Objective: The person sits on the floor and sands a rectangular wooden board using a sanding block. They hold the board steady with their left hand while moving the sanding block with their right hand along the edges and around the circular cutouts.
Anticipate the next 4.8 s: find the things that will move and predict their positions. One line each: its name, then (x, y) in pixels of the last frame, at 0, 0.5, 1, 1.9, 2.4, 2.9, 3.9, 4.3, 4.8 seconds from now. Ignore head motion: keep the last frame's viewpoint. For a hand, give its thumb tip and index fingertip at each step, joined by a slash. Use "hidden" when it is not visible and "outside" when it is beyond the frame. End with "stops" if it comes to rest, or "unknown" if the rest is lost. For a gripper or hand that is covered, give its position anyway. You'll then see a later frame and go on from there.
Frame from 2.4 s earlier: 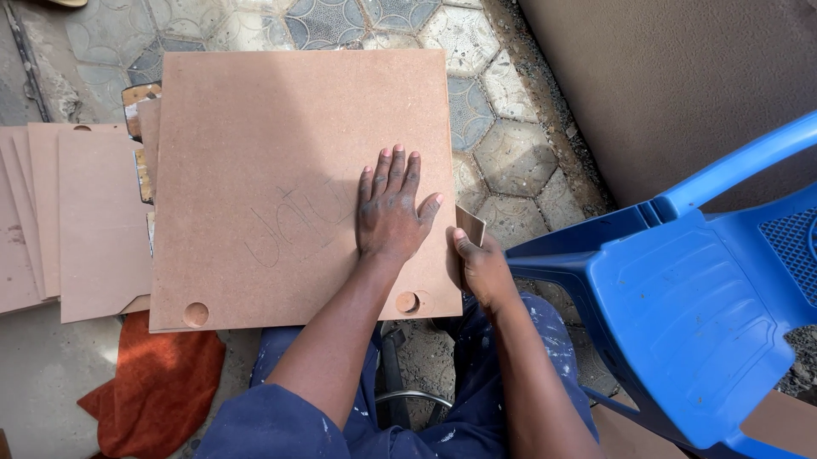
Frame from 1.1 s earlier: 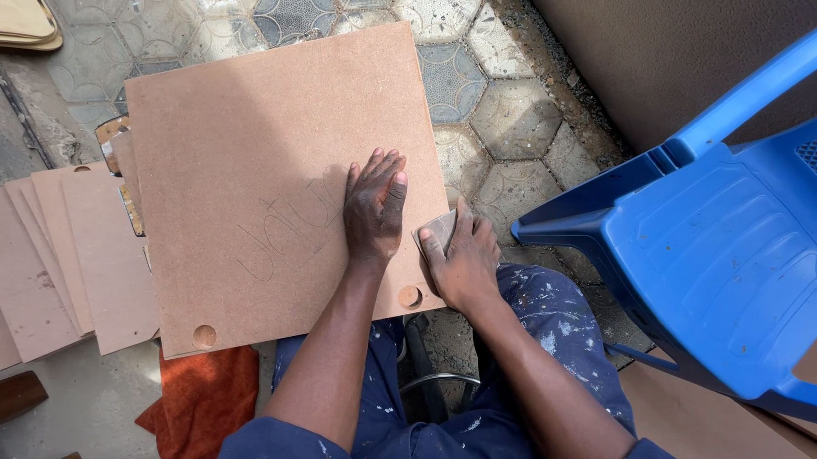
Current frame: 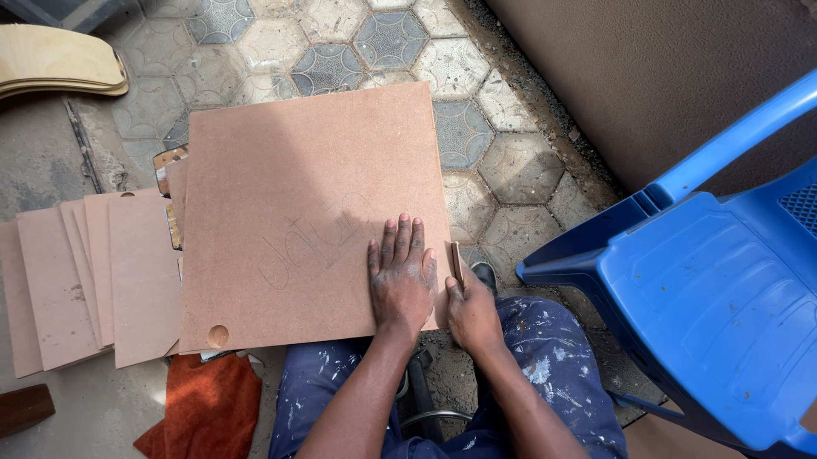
small flat sanding block: (457, 265) (460, 278) (459, 280) (441, 281) (458, 275) (461, 259) (461, 292) (467, 260) (465, 266)
left hand: (432, 250)/(418, 223) (447, 255)/(419, 223) (445, 253)/(420, 224) (432, 256)/(423, 225) (434, 251)/(423, 227) (444, 253)/(423, 225) (444, 251)/(422, 225) (443, 256)/(427, 228) (430, 303)/(445, 337)
right hand: (450, 271)/(446, 255) (452, 279)/(448, 276) (446, 269)/(448, 274) (433, 245)/(448, 237) (445, 258)/(449, 249) (454, 258)/(456, 231) (453, 292)/(457, 264) (461, 248)/(456, 231) (478, 238)/(461, 225)

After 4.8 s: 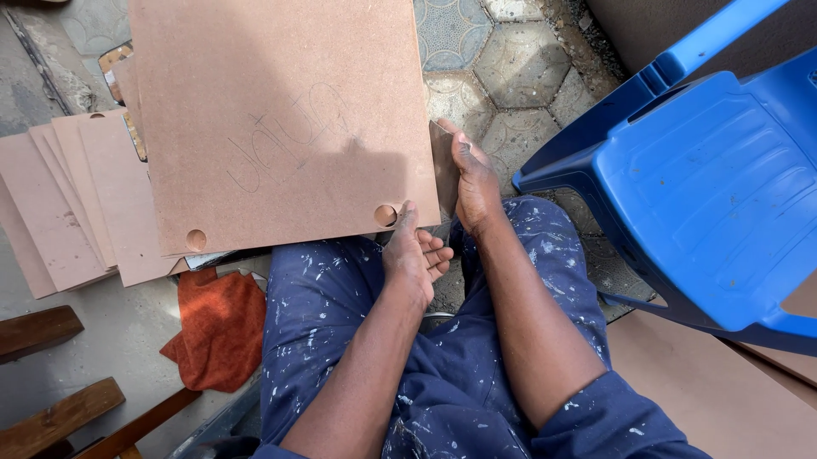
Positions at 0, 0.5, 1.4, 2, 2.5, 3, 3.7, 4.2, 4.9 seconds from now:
small flat sanding block: (444, 163) (439, 210) (442, 196) (443, 183) (442, 166) (434, 168) (440, 170) (444, 183) (456, 174)
left hand: (409, 204)/(425, 239) (405, 184)/(409, 197) (412, 172)/(408, 193) (411, 163)/(410, 183) (413, 171)/(407, 187) (409, 179)/(408, 182) (413, 176)/(415, 188) (408, 182)/(412, 198) (449, 203)/(438, 224)
right hand: (456, 129)/(440, 118) (431, 209)/(434, 189) (430, 191)/(428, 170) (429, 176)/(429, 153) (425, 153)/(426, 133) (435, 165)/(435, 143) (431, 139)/(424, 130) (437, 133)/(421, 142) (483, 124)/(463, 126)

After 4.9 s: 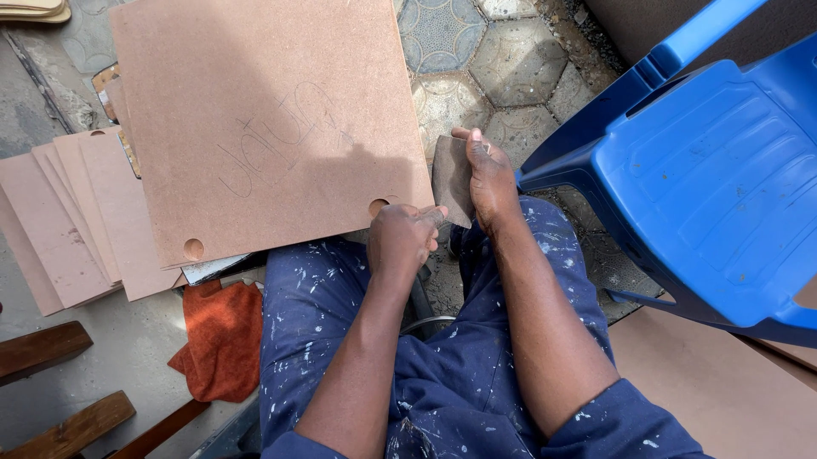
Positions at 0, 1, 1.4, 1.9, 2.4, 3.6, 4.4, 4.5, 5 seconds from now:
small flat sanding block: (452, 180) (444, 177) (439, 186) (421, 153) (425, 186) (428, 196) (424, 194) (425, 191) (435, 165)
left hand: (446, 210)/(435, 231) (428, 193)/(406, 189) (406, 167)/(395, 159) (372, 113)/(383, 103) (381, 122)/(380, 99) (404, 136)/(393, 102) stops
right hand: (476, 128)/(457, 130) (467, 124)/(421, 142) (443, 142)/(422, 157) (400, 124)/(442, 114) (398, 160)/(451, 148) (413, 140)/(392, 169) (386, 129)/(376, 151) (385, 153)/(383, 161) (425, 128)/(409, 127)

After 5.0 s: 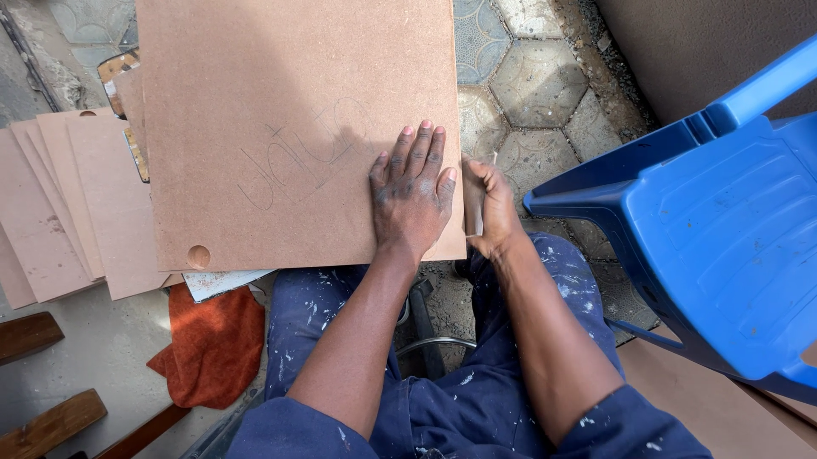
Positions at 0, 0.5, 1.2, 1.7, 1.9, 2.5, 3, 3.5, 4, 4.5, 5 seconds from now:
large square brown board with two round cutouts: (304, 117) (302, 120) (304, 120) (303, 118) (306, 122) (314, 124) (318, 127) (321, 125) (322, 123) (310, 134) (302, 127)
small flat sanding block: (472, 199) (478, 199) (486, 235) (476, 232) (465, 207) (479, 230) (495, 208) (490, 212) (488, 206) (492, 196) (459, 174)
left hand: (452, 169)/(441, 131) (452, 169)/(441, 131) (453, 171)/(441, 133) (453, 169)/(442, 130) (451, 170)/(441, 131) (466, 177)/(444, 129) (469, 229)/(448, 154) (461, 176)/(449, 128) (467, 219)/(448, 144) (450, 218)/(436, 149) (442, 134)/(416, 85)
right hand: (468, 161)/(447, 155) (474, 171)/(456, 168) (459, 224)/(457, 218) (465, 209)/(461, 210) (448, 211)/(442, 197) (477, 255)/(453, 200) (486, 213)/(493, 176) (484, 207)/(487, 197) (484, 203)/(484, 202) (488, 188)/(480, 185) (455, 179)/(445, 174)

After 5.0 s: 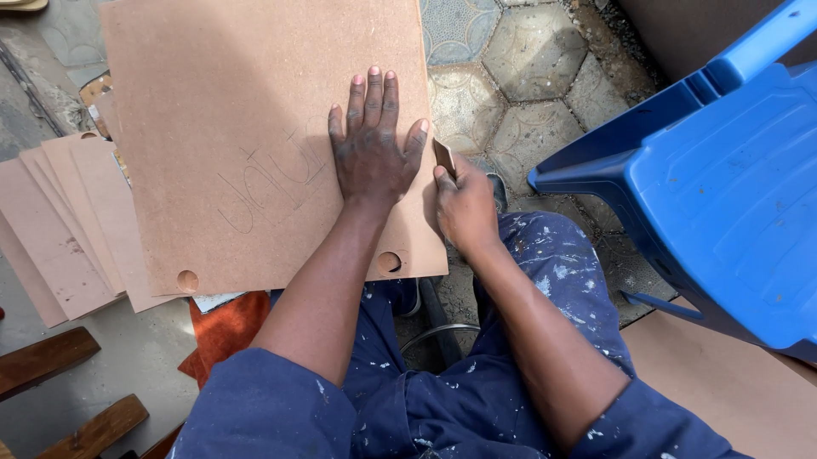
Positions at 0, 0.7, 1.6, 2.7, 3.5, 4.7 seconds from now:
large square brown board with two round cutouts: (278, 133) (273, 137) (270, 134) (268, 139) (278, 166) (278, 157)
small flat sanding block: (444, 163) (445, 150) (464, 162) (442, 104) (448, 161) (460, 22)
left hand: (423, 124)/(390, 75) (424, 120)/(393, 78) (421, 119)/(393, 77) (415, 118)/(401, 81) (422, 178)/(415, 138) (425, 102)/(390, 51)
right hand: (440, 169)/(430, 165) (440, 152)/(435, 147) (457, 166)/(461, 168) (430, 107)/(418, 90) (433, 163)/(436, 127) outside

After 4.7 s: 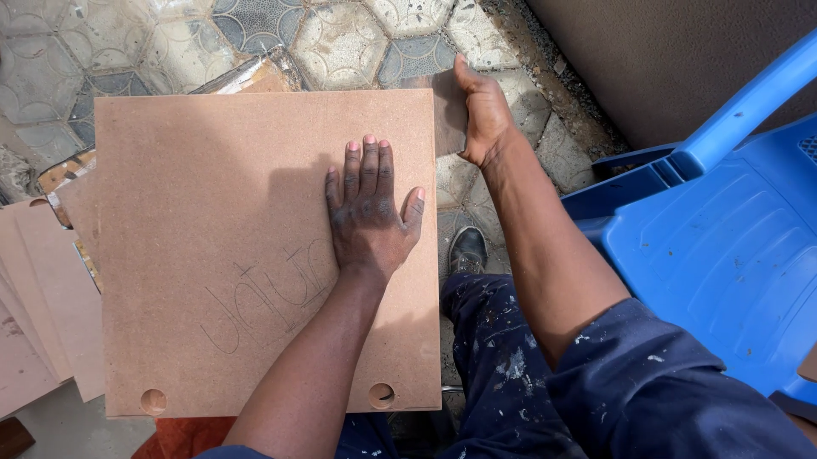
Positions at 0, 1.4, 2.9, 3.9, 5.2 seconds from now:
large square brown board with two round cutouts: (269, 251) (266, 255) (266, 269) (268, 259) (250, 231)
small flat sanding block: (448, 112) (440, 135) (432, 161) (424, 208) (437, 314)
left hand: (419, 190)/(384, 143) (405, 183)/(383, 145) (413, 188)/(393, 149) (391, 232)/(368, 196) (390, 251)/(373, 213)
right hand: (455, 55)/(437, 78) (403, 135)/(430, 93) (402, 141)/(440, 117) (405, 188)/(436, 164) (426, 291)/(460, 267)

